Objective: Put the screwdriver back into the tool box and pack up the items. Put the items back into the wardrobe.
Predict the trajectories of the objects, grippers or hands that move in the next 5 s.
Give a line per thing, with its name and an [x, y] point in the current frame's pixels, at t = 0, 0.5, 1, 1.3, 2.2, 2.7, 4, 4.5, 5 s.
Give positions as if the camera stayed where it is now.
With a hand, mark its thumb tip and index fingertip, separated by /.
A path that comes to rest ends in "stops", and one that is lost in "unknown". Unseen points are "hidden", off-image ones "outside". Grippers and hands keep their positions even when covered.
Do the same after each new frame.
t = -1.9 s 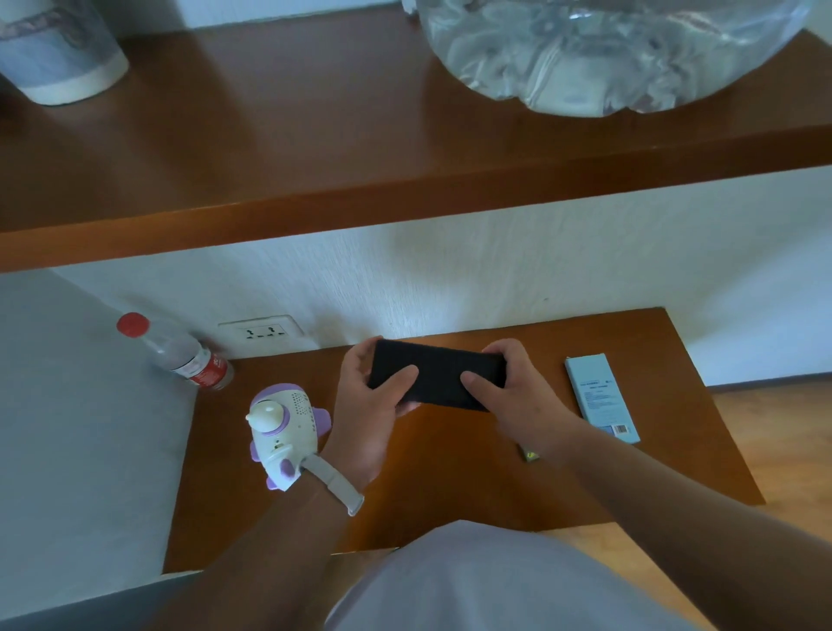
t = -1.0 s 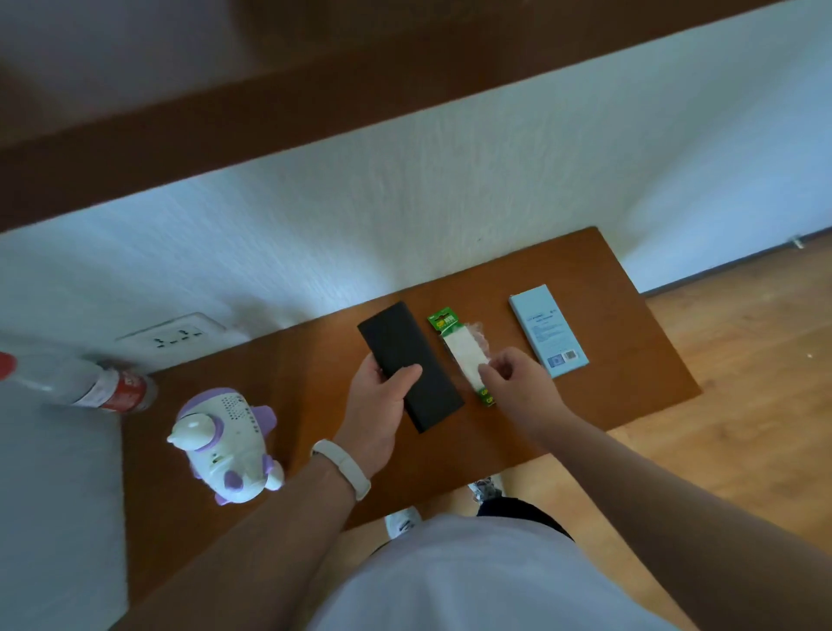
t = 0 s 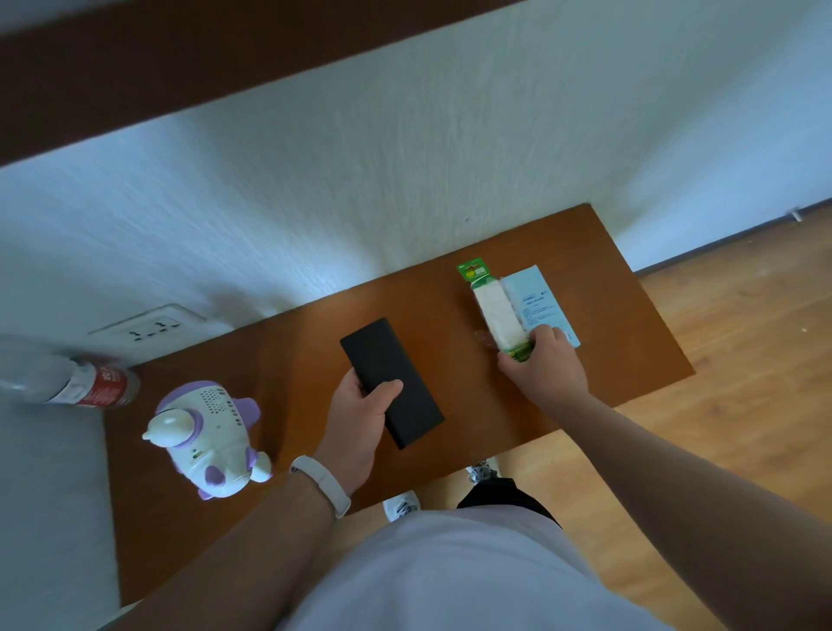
black rectangular tool box: [391, 381] [416, 372] [428, 366] [426, 362] [436, 347] [467, 345] outside outside outside
green and white battery package: [497, 310] [558, 286] [561, 276] [574, 272] [610, 250] [802, 284] hidden hidden hidden
light blue cardboard box: [541, 310] [541, 310] [534, 305] [546, 310] [552, 301] [602, 306] outside hidden hidden
left hand: [399, 381]/[394, 362] [423, 369]/[417, 351] [432, 363]/[426, 344] [431, 357]/[423, 341] [441, 344]/[431, 327] [475, 339]/[473, 316] outside outside outside
right hand: [500, 351]/[528, 340] [527, 336]/[560, 323] [517, 337]/[557, 310] [521, 339]/[563, 309] [543, 332]/[549, 305] [582, 342]/[593, 302] outside outside outside

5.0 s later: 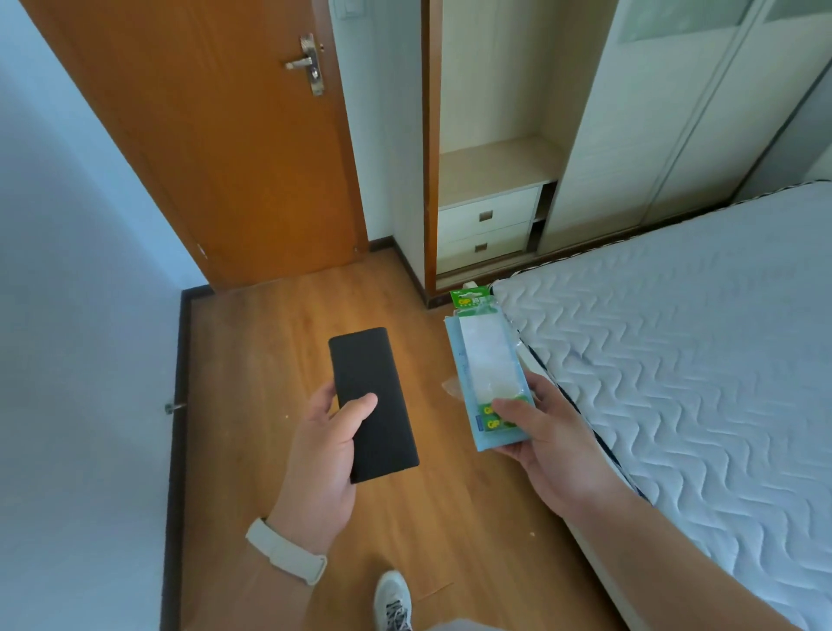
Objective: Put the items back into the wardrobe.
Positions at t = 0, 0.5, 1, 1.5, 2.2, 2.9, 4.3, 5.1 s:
black rectangular tool box: [373, 403] [330, 275] [371, 202] [430, 139] [460, 99] [470, 85] [489, 126] [463, 179]
green and white battery package: [487, 358] [424, 254] [441, 192] [487, 130] [512, 94] [516, 81] [522, 111] [502, 163]
light blue cardboard box: [490, 380] [422, 271] [438, 204] [485, 139] [508, 101] [512, 87] [524, 115] [504, 166]
left hand: [375, 397]/[373, 371] [330, 269]/[334, 253] [371, 193]/[372, 187] [432, 134]/[432, 124] [464, 90]/[462, 95] [472, 78]/[472, 81] [490, 123]/[484, 123] [465, 176]/[460, 179]
right hand: [496, 405]/[495, 376] [416, 288]/[429, 270] [432, 210]/[446, 207] [481, 144]/[492, 140] [503, 102]/[513, 106] [508, 87]/[517, 92] [524, 119]/[527, 116] [506, 168]/[509, 167]

